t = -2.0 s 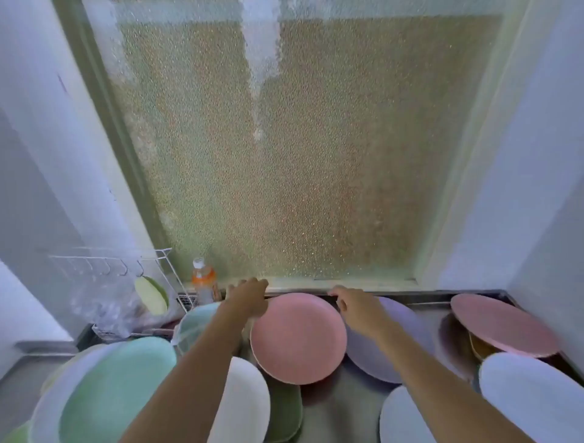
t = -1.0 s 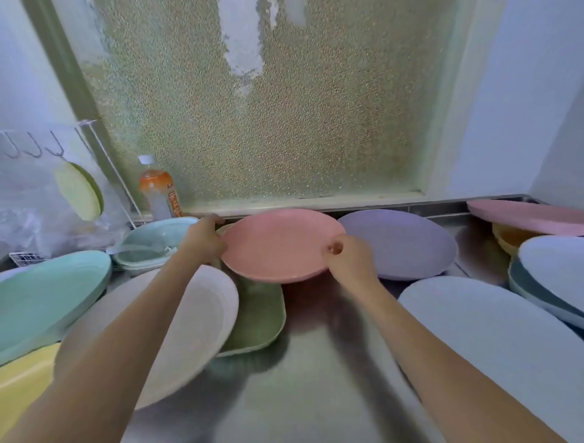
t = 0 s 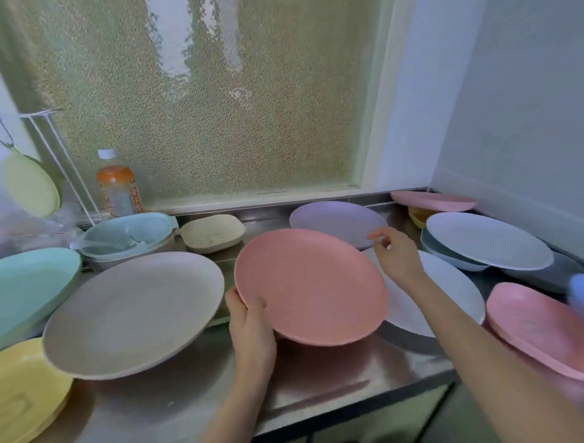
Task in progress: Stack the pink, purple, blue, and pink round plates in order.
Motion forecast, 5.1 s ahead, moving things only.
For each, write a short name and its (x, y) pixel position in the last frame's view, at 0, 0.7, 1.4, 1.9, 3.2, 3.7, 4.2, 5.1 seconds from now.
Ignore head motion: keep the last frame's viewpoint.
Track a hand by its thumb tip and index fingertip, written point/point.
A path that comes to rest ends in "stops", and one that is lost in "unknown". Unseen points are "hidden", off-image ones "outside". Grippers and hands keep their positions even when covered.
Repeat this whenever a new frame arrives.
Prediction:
large pink round plate: (311, 287) (302, 275) (308, 279) (317, 308) (319, 320) (336, 324) (369, 366) (378, 342)
purple round plate: (338, 223) (339, 222) (318, 234) (318, 265) (313, 265) (332, 271) (365, 301) (382, 290)
white round plate: (429, 290) (429, 290) (429, 290) (429, 290) (385, 251) (357, 223) stops
left hand: (255, 296)/(250, 280) (258, 286)/(239, 263) (284, 280)/(256, 259) (278, 281)/(263, 262) (276, 294)/(243, 258) (287, 297)/(264, 259) (310, 313)/(300, 275) (322, 287)/(323, 262)
right hand: (380, 241)/(367, 237) (359, 247)/(360, 248) (363, 253)/(357, 254) (360, 294)/(358, 301) (358, 273)/(351, 253) (384, 256)/(374, 245) (425, 290)/(421, 271) (494, 278)/(495, 258)

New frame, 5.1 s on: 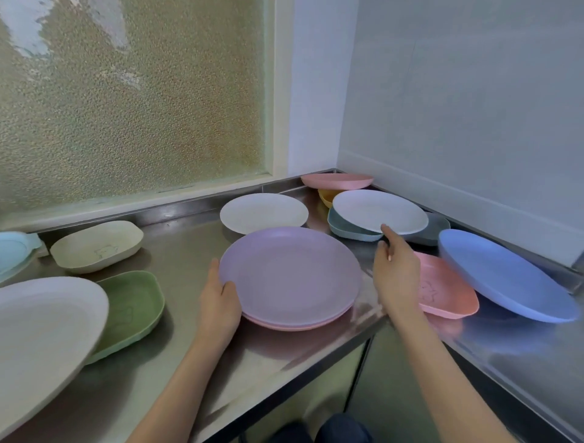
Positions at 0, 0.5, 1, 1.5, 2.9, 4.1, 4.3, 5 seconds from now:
purple round plate: (290, 276) (298, 316) stops
blue round plate: (506, 274) (509, 276) (326, 240) (295, 266) (306, 298) stops
pink round plate: (337, 181) (337, 181) (337, 181) (337, 181) (306, 178) (304, 263) (301, 265) (250, 289)
left hand: (232, 285)/(232, 258) (236, 284)/(227, 255) (234, 281)/(222, 251) (254, 270)/(270, 287) (263, 240)/(269, 229) (246, 269)/(255, 241) (239, 270)/(240, 245) (184, 294)/(186, 265)
right hand: (384, 245)/(384, 227) (460, 273)/(447, 256) (314, 288)/(286, 254) (274, 276)/(262, 277) (327, 192)/(315, 189) (356, 257)/(345, 239) (360, 264)/(350, 240) (317, 271)/(310, 246)

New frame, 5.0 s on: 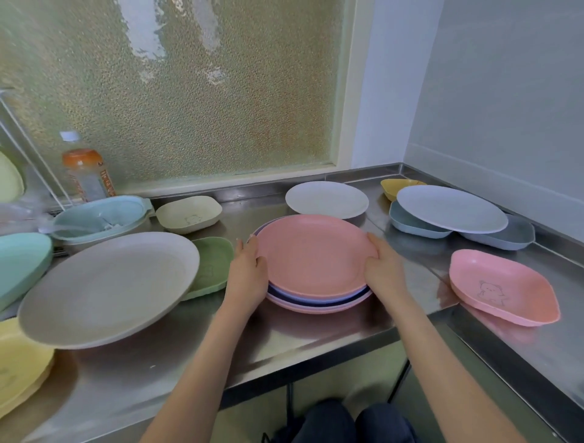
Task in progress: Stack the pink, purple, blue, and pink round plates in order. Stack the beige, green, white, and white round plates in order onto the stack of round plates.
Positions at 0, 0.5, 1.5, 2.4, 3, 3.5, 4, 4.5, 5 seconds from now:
pink round plate: (315, 255) (313, 277) stops
beige round plate: (109, 289) (109, 289) (245, 219) (317, 252) (315, 254) (314, 277) stops
green round plate: (20, 269) (20, 269) (20, 269) outside (97, 246) (232, 232) (300, 249) (299, 253) (297, 242)
left hand: (254, 259)/(256, 236) (177, 282)/(181, 274) (20, 302)/outside (13, 298)/(16, 291) (157, 274)/(154, 274) (261, 269)/(260, 270) (312, 280)/(310, 277) (279, 250)/(268, 233) (263, 251)/(250, 227)
right hand: (375, 257)/(369, 232) (234, 276)/(208, 249) (250, 262)/(250, 261) (307, 291)/(306, 289) (300, 287)/(304, 289) (300, 266)/(295, 254) (344, 282)/(345, 279) (355, 262)/(359, 257) (358, 259)/(371, 232)

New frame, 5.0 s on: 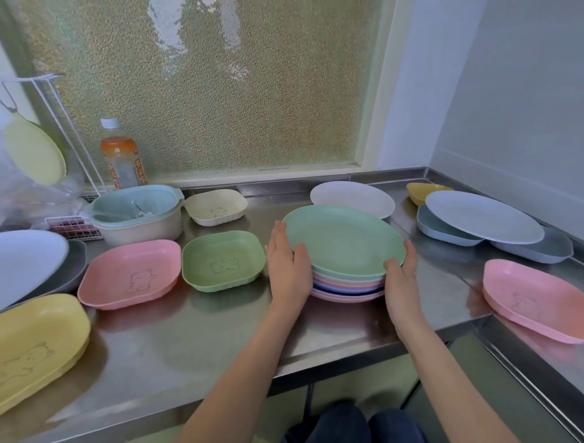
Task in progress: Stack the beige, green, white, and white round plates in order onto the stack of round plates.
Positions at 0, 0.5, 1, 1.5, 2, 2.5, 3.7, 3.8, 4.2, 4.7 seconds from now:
white round plate: (352, 198) (352, 198) (352, 198) (352, 198) (352, 198) (352, 198) (352, 198) (352, 198) (359, 195) (362, 167)
green round plate: (344, 240) (336, 233) (340, 237) (370, 220) stops
white round plate: (484, 216) (484, 216) (484, 216) (484, 216) (491, 200) (378, 194) (342, 229) stops
left hand: (296, 247)/(282, 223) (294, 240)/(281, 219) (294, 236)/(283, 220) (304, 237)/(296, 221) (307, 236)/(302, 224) (296, 234)/(285, 214) (300, 237)/(289, 217) (300, 237)/(290, 216) (299, 238)/(286, 216) (296, 236)/(282, 215)
right hand: (390, 261)/(404, 235) (389, 251)/(398, 227) (386, 251)/(393, 228) (456, 215)/(478, 199) (477, 226)/(469, 212) (396, 236)/(383, 225) (391, 208)/(382, 198) (379, 213)/(371, 198) (382, 218)/(379, 223) (396, 177)/(390, 180)

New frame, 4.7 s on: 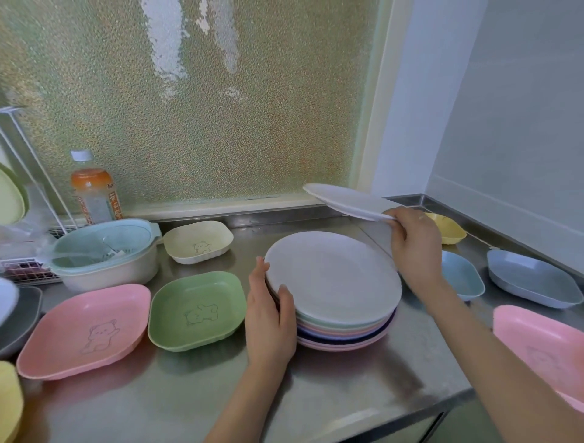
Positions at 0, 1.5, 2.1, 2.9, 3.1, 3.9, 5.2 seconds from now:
white round plate: (355, 202) (329, 319) stops
white round plate: (6, 299) (6, 299) (6, 299) (6, 299) outside (148, 258) (328, 268)
left hand: (281, 285)/(266, 259) (281, 285)/(287, 283) (193, 310)/(192, 276) outside outside (18, 301)/(15, 267) (266, 258)/(275, 242)
right hand: (392, 216)/(385, 218) (364, 318)/(350, 306) (297, 317)/(282, 296) outside outside (194, 273)/(216, 222) (388, 266)/(390, 251)

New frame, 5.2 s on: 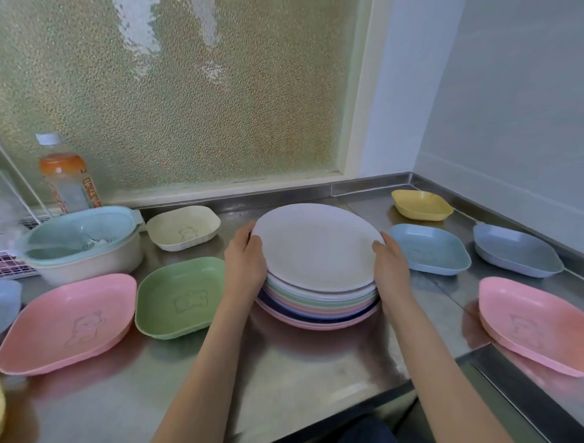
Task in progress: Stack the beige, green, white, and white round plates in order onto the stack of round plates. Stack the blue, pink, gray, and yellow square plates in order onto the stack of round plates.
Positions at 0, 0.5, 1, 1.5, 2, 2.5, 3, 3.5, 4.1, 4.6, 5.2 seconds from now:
white round plate: (318, 248) (320, 248) (320, 249) (318, 250) (315, 280) stops
light blue square plate: (429, 248) (429, 248) (429, 248) (429, 248) (429, 248) (427, 215) (318, 240) stops
pink square plate: (534, 324) (534, 324) (534, 324) (534, 324) (534, 324) (534, 324) (534, 324) (534, 324) (534, 324) (394, 223) (312, 241)
left hand: (254, 240)/(263, 223) (257, 247)/(273, 226) (255, 245)/(266, 231) (250, 248)/(260, 231) (251, 243)/(259, 231) (254, 246)/(257, 227) (253, 245)/(258, 227) (267, 241)/(270, 223) (262, 246)/(270, 226) (264, 246)/(274, 228) (269, 240)/(271, 224)
right hand: (377, 243)/(378, 228) (380, 251)/(371, 227) (381, 247)/(378, 222) (382, 248)/(366, 231) (414, 241)/(406, 230) (419, 239)/(407, 233) (299, 265)/(292, 263) (330, 257)/(315, 252) (469, 322)/(489, 294) (400, 264)/(400, 248) (346, 268)/(321, 262)

